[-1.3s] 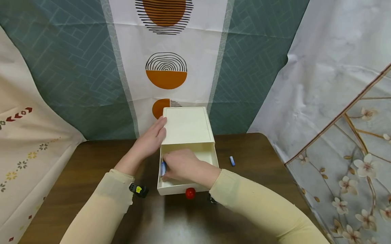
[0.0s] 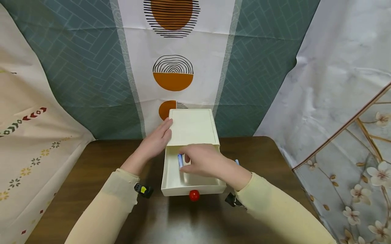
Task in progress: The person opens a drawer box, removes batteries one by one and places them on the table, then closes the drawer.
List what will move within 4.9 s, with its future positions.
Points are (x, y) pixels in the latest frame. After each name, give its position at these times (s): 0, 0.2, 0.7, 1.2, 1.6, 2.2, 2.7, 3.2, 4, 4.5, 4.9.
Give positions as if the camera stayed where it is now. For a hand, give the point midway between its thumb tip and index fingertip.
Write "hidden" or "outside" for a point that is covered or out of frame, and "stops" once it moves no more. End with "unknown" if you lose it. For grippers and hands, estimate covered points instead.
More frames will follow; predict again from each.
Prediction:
blue battery: (180, 161) (186, 159) (196, 155) (213, 149) (230, 147) (243, 151) (246, 154) (246, 155) (247, 159) (246, 162) (244, 163)
right hand: (179, 166) (184, 164) (194, 159) (212, 152) (228, 152) (241, 154) (244, 156) (245, 156) (246, 161) (243, 164) (244, 164)

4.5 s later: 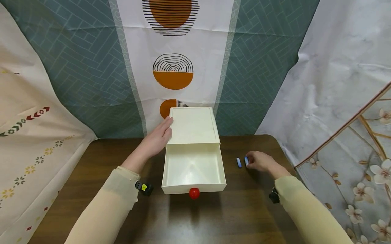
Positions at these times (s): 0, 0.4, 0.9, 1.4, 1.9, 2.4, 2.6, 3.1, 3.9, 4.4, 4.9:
right hand: (245, 162) (245, 163) (244, 163) (243, 162) (243, 162) (242, 161) (240, 161) (236, 163) (225, 169) (221, 176) (217, 183)

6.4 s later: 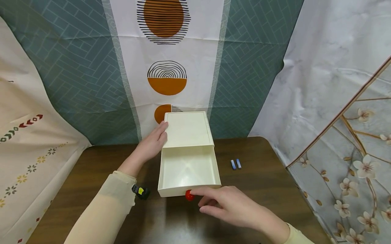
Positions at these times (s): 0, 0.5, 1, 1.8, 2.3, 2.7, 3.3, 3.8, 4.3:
cream drawer with red knob: (189, 171) (189, 171) (189, 171) (190, 171) (190, 166) (189, 163) (188, 158) (188, 155) (188, 154)
right hand: (194, 202) (190, 203) (188, 203) (189, 198) (188, 188) (187, 179) (186, 169) (185, 162) (184, 159)

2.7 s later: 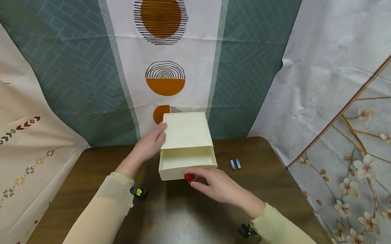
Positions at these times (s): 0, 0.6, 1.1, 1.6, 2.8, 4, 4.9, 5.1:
cream drawer with red knob: (188, 163) (187, 159) (187, 155) stops
right hand: (185, 180) (184, 169) (184, 162) (183, 159) (184, 163) (184, 170) stops

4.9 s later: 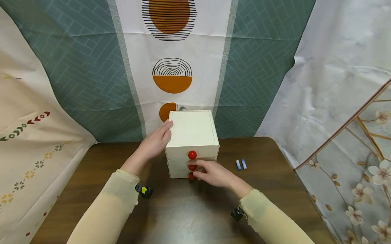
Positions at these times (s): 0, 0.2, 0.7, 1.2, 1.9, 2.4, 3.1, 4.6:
right hand: (188, 170) (188, 170) (187, 171) (187, 171) (188, 171) (188, 174) (188, 179) (191, 190)

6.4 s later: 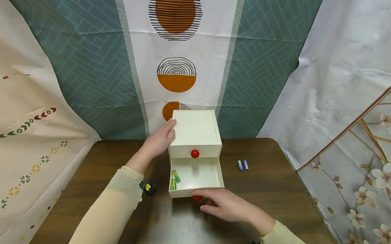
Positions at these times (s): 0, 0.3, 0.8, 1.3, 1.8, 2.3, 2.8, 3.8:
right hand: (194, 203) (194, 205) (194, 206) (194, 206) (194, 206) (196, 206) (196, 190) (188, 176)

